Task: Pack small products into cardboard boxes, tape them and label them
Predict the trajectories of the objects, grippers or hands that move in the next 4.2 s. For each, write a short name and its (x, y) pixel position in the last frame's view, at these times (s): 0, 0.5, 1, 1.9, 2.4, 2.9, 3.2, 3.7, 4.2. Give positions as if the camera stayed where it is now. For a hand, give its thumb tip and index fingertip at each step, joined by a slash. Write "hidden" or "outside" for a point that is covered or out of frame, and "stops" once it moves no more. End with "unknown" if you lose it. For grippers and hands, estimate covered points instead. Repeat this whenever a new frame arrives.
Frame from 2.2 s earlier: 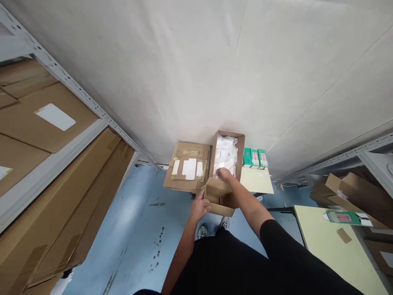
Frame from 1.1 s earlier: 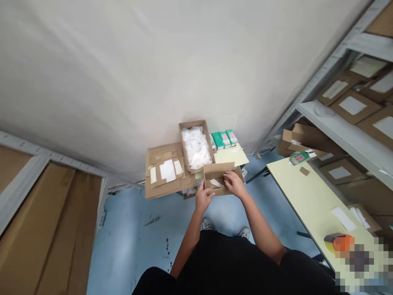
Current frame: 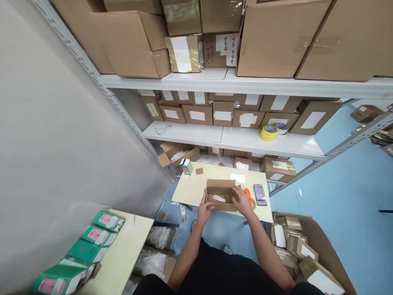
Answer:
small brown cardboard shipping box: (221, 195) (206, 179) (202, 178) (202, 178) (202, 178) (209, 180) (210, 181) (215, 184) (197, 213)
small white packet: (219, 197) (208, 184) hidden hidden hidden hidden hidden hidden hidden
green and pink product box: (186, 166) (186, 166) (187, 168) (188, 165) (217, 179) (218, 186) (218, 187) (216, 189) (198, 213)
left hand: (212, 208)/(214, 205) (203, 190)/(205, 182) (181, 163)/(178, 160) (173, 156)/(172, 153) (203, 172)/(203, 169) (207, 190)/(209, 181) (206, 192)/(208, 189) (210, 196)/(211, 196) (195, 231)/(198, 227)
right hand: (234, 197)/(231, 188) (208, 179)/(209, 173) (186, 160)/(184, 163) (188, 164)/(193, 162) (218, 175)/(221, 175) (222, 185)/(226, 179) (218, 191)/(219, 188) (224, 189)/(223, 181) (210, 205)/(208, 195)

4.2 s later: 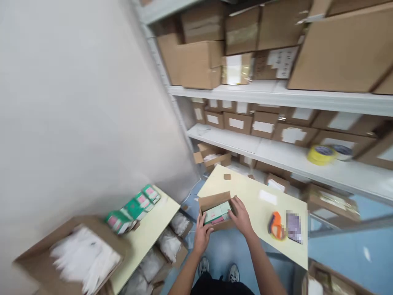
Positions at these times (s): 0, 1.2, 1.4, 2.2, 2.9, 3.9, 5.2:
small brown cardboard shipping box: (217, 211) outside outside outside outside (226, 203) (231, 195)
green and pink product box: (217, 214) (138, 287) stops
white plastic packet: hidden hidden hidden (112, 246) (126, 293) (229, 198) (229, 198)
left hand: (211, 228)/(214, 226) outside outside outside outside (216, 213)/(219, 212) (223, 202)/(227, 196)
right hand: (230, 209)/(230, 199) (83, 293)/(81, 277) (84, 275)/(80, 262) (69, 269)/(74, 269) outside (242, 216)/(250, 204) (231, 213)/(241, 203)

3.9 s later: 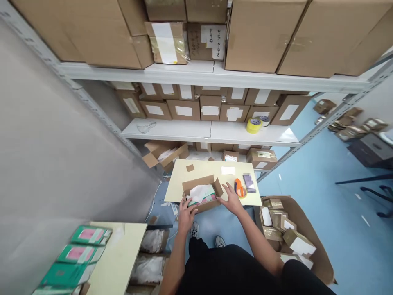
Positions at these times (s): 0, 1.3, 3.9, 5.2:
small brown cardboard shipping box: (202, 194) (203, 186) (217, 183) (224, 179)
orange and blue tape dispenser: (239, 188) (239, 188) (228, 179) hidden
left hand: (195, 209)/(197, 206) (197, 195)/(198, 188) (215, 197)/(213, 182) (235, 174)/(233, 174)
right hand: (218, 198)/(221, 185) (208, 200)/(213, 187) (230, 182)/(230, 182) unknown

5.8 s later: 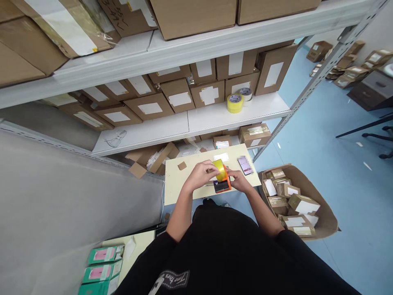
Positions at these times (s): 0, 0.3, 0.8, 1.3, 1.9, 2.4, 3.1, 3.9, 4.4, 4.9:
small brown cardboard shipping box: (210, 181) (210, 181) (210, 181) (210, 181) (210, 181) (210, 181) (210, 181) (209, 174) stops
orange and blue tape dispenser: (222, 176) (221, 176) (220, 175) (220, 175) (222, 175) (222, 174) (220, 173) (220, 173) (238, 172) (199, 172)
left hand: (221, 172)/(220, 175) (214, 166)/(218, 173) (215, 166)/(216, 169) (213, 167)/(215, 168) (195, 160)/(196, 161) (193, 171)/(193, 174) (201, 176)/(199, 179) (204, 173)/(207, 177) (202, 174)/(205, 178) unknown
right hand: (221, 183)/(219, 181) (222, 184)/(219, 182) (222, 185)/(221, 181) (218, 184)/(220, 175) (221, 181)/(227, 180) (220, 174)/(228, 173) (217, 174)/(225, 172) (219, 174)/(226, 172) (238, 171)/(244, 170) (199, 174)/(206, 169)

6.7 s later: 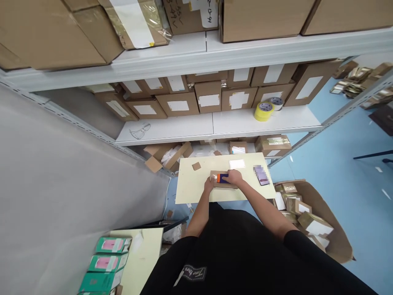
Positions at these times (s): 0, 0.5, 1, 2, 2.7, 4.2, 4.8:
small brown cardboard shipping box: (222, 180) (240, 181) (228, 176) (218, 177) (217, 177) (219, 168) (219, 171)
orange and blue tape dispenser: (223, 178) (266, 186) (245, 176) hidden (243, 179) (245, 181) (245, 181)
left hand: (213, 175)/(213, 177) (228, 176)/(227, 178) (217, 172)/(214, 174) (210, 172)/(211, 172) (209, 171)/(210, 173) (225, 185)/(222, 173) (222, 190)/(220, 178)
right hand: (222, 181)/(228, 176) (265, 185)/(271, 185) (247, 176)/(254, 176) unknown

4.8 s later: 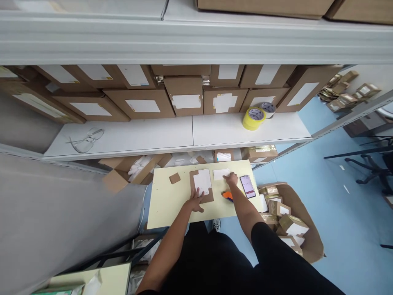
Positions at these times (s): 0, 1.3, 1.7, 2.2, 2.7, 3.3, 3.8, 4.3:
white label sheet: (221, 174) (243, 181) (252, 179) (232, 185) (212, 183) (222, 190) (230, 205) (228, 203)
left hand: (205, 212)/(203, 194) (230, 177)/(227, 175) (231, 174)/(228, 173) (229, 179)/(227, 180) (218, 192)/(214, 186) (224, 194)/(214, 181) (231, 204)/(230, 201) (228, 207)/(225, 203)
right hand: (224, 176)/(228, 175) (249, 183)/(250, 189) (257, 183)/(256, 185) (241, 187)/(240, 183) (229, 194)/(226, 192) (239, 205)/(234, 203) (236, 210)/(232, 208) (233, 210)/(231, 210)

